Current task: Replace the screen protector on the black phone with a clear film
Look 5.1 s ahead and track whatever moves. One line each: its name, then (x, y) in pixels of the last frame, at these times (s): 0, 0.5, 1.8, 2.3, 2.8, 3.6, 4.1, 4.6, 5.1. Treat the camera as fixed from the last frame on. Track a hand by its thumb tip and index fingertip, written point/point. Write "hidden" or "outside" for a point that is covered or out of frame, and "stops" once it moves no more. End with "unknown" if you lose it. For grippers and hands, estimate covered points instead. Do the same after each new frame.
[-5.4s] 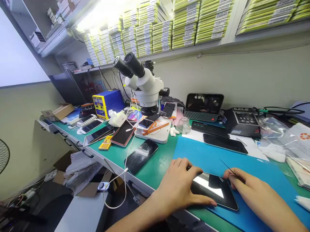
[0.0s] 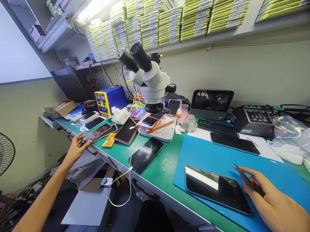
black plastic scraper: (248, 180) (247, 179) (249, 180) (253, 182) (292, 199) outside (269, 231) (252, 216) outside
black phone with silver rim: (217, 189) (217, 189) (217, 189) (217, 189) (217, 189) (210, 192) (209, 192) (209, 191) (216, 194)
left hand: (90, 139)/(86, 132) (92, 139)/(89, 132) (189, 216)/(193, 193) (222, 218)/(212, 172) (217, 208)/(209, 177) (205, 199)/(200, 176) (206, 199)/(200, 177) (205, 198)/(200, 178) (205, 200)/(211, 187)
right hand: (243, 176)/(236, 171) (244, 175)/(237, 171) (237, 172)/(237, 171) (240, 173)/(241, 167) (274, 197)/(304, 184) outside/(264, 221) (260, 223)/(245, 211) (245, 209)/(234, 203) (309, 222)/(284, 191)

